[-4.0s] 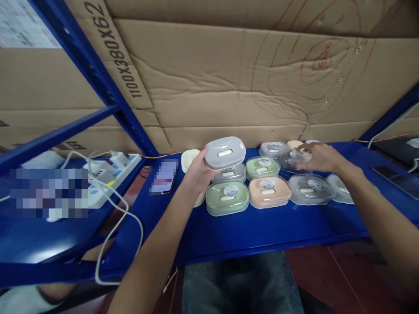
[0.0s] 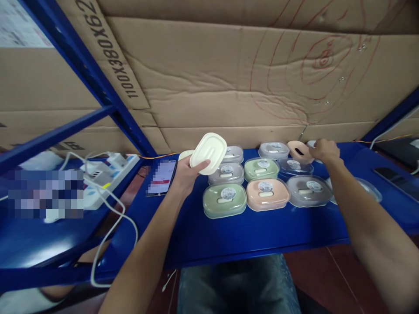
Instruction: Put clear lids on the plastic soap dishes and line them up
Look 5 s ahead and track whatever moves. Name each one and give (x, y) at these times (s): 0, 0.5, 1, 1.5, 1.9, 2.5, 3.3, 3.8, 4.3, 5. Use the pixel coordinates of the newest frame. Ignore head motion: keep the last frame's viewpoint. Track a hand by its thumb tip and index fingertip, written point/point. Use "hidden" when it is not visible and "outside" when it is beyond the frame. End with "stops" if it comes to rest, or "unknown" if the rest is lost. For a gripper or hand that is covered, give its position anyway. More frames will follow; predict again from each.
cream soap dish base: (209, 154) (210, 151) (218, 154) (226, 162) (207, 160) (222, 165) (218, 161) (222, 162) hidden hidden
grey slotted soap dish: hidden hidden hidden (238, 148) (235, 152) (219, 165) (216, 162) (220, 162) (222, 167) (215, 169)
clear plastic lid: (295, 166) (295, 166) (295, 166) (295, 166) (295, 166) (295, 166) (295, 166) (275, 164) (241, 160) (217, 167)
left hand: (214, 160)/(209, 153) (210, 155)/(211, 150) (210, 154)/(209, 147) (215, 155)/(216, 151) (210, 153)/(208, 152) (218, 160)/(216, 155) (212, 156)/(211, 152) (216, 162)/(215, 151) (213, 154)/(223, 153) (222, 161)/(222, 157)

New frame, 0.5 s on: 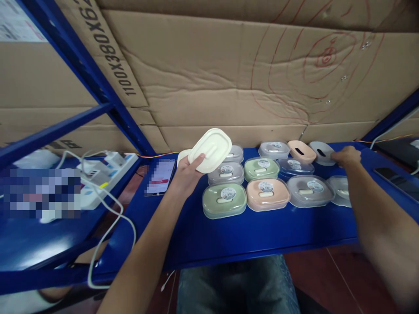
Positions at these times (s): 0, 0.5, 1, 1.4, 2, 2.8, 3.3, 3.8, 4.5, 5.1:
cream soap dish base: (210, 151) (218, 154) (226, 162) (206, 160) (222, 165) (218, 160) (222, 162) hidden hidden hidden
grey slotted soap dish: hidden hidden (241, 147) (240, 150) (223, 163) (219, 160) (222, 160) (226, 164) (221, 166) (221, 166)
clear plastic lid: (296, 165) (296, 165) (296, 165) (296, 165) (296, 165) (296, 165) (275, 163) (243, 160) (220, 166) (221, 166)
left hand: (209, 154)/(210, 150) (210, 154)/(209, 146) (214, 155)/(215, 151) (209, 153)/(208, 151) (218, 160)/(216, 155) (211, 156)/(211, 152) (216, 162)/(214, 151) (213, 154)/(222, 153) (222, 161)/(221, 157) (222, 159)/(223, 158)

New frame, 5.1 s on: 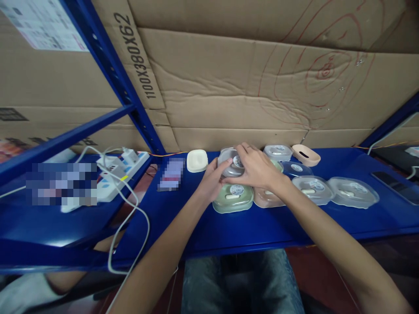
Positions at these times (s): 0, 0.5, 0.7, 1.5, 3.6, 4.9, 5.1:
grey slotted soap dish: (232, 163) (232, 164) (231, 164) (255, 140) (263, 152) stops
clear plastic lid: (236, 160) (235, 161) (234, 162) (256, 138) (263, 149) stops
cream soap dish base: (197, 160) (197, 160) (197, 160) (197, 160) (199, 158) (227, 164) (230, 165)
pink slotted soap dish: (306, 155) (306, 155) (306, 155) (306, 155) (314, 144) (236, 150) (235, 152)
left hand: (232, 157)/(232, 157) (233, 161)/(229, 158) (233, 162)/(228, 157) (215, 147)/(223, 150) (206, 162)/(205, 158) (226, 162)/(216, 140) (222, 155)/(224, 142)
right hand: (221, 181)/(234, 158) (221, 179)/(232, 154) (220, 179)/(231, 152) (248, 150)/(259, 134) (315, 148)/(324, 145) (244, 167)/(240, 148) (243, 172)/(238, 150)

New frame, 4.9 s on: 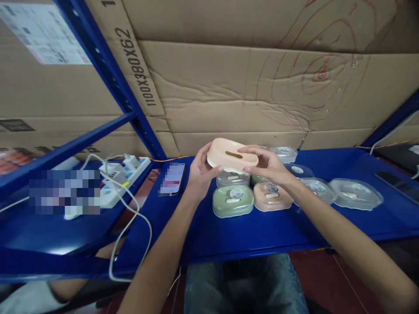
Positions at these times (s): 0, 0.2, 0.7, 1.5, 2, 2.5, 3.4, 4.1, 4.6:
pink slotted soap dish: (232, 155) (233, 158) (222, 164) (225, 164) (230, 167) (230, 167) (305, 166) (297, 168) (297, 168)
clear plastic lid: (299, 171) (299, 171) (300, 164) (301, 157) (234, 164) (232, 166) (305, 164) (298, 165) (298, 165)
grey soap dish with clear lid: (316, 192) (316, 192) (316, 192) (316, 192) (316, 192) (316, 192) (316, 192) (316, 192) (321, 201)
left hand: (225, 166)/(215, 145) (220, 160)/(223, 147) (216, 162)/(216, 156) (213, 157)/(220, 153) (222, 157)/(233, 155) (226, 163)/(225, 159) (250, 194)/(248, 181) (245, 204)/(242, 182) (240, 208)/(237, 188)
right hand: (242, 171)/(238, 153) (242, 176)/(237, 154) (264, 155)/(260, 144) (293, 167)/(301, 156) (219, 181)/(226, 152) (225, 173)/(228, 152) (301, 157)/(307, 159) (327, 184)/(332, 166) (316, 202)/(317, 184)

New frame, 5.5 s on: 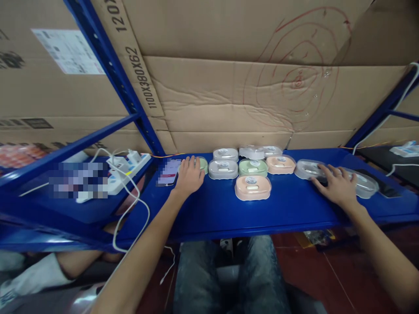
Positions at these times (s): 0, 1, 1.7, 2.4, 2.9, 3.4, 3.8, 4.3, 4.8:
green soap dish with clear lid: (198, 167) (199, 155) stops
grey soap dish with clear lid: (311, 170) (293, 154) stops
large grey soap dish with clear lid: (359, 182) (321, 157) stops
pink slotted soap dish: (253, 188) (251, 187) (251, 188) (249, 189) (232, 168) (225, 167) (196, 147) (218, 158) (230, 166)
clear plastic lid: (253, 183) (250, 183) (250, 183) (248, 184) (229, 162) (238, 151) (227, 180) (219, 188) (219, 188)
cream soap dish base: hidden hidden hidden hidden hidden (224, 166) (221, 162) (217, 157) (230, 165)
left hand: (203, 170)/(200, 159) (247, 191)/(250, 178) outside/(311, 290) (232, 169)/(235, 167) (230, 177)/(223, 151) (226, 175)/(214, 148) (193, 148)/(185, 150) (220, 164)/(209, 151) (210, 155)/(223, 153)
right hand: (314, 177)/(320, 165) (256, 198)/(250, 181) (255, 198)/(252, 182) (251, 200)/(246, 180) (231, 178)/(229, 159) (248, 158)/(241, 150) (229, 190)/(223, 175) (229, 180)/(232, 168) (231, 177)/(232, 163)

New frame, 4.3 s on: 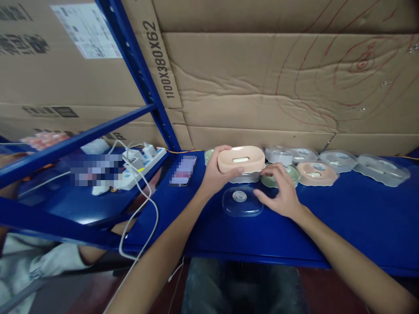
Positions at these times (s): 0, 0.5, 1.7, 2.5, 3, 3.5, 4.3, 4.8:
pink slotted soap dish: (241, 160) (257, 172) (253, 169) (242, 165) (243, 167) (240, 164) (256, 157) (277, 145)
cream soap dish base: (240, 160) (257, 172) (253, 170) (242, 165) (243, 167) (239, 164) (248, 171) (233, 158)
left hand: (245, 170)/(231, 150) (234, 157)/(248, 154) (234, 157)/(243, 160) (231, 158)/(234, 156) (230, 158)/(235, 154) (220, 150)/(232, 151) (244, 167)/(240, 156) (218, 149)/(222, 147)
right hand: (254, 190)/(259, 174) (257, 186)/(259, 169) (254, 183)/(255, 166) unknown

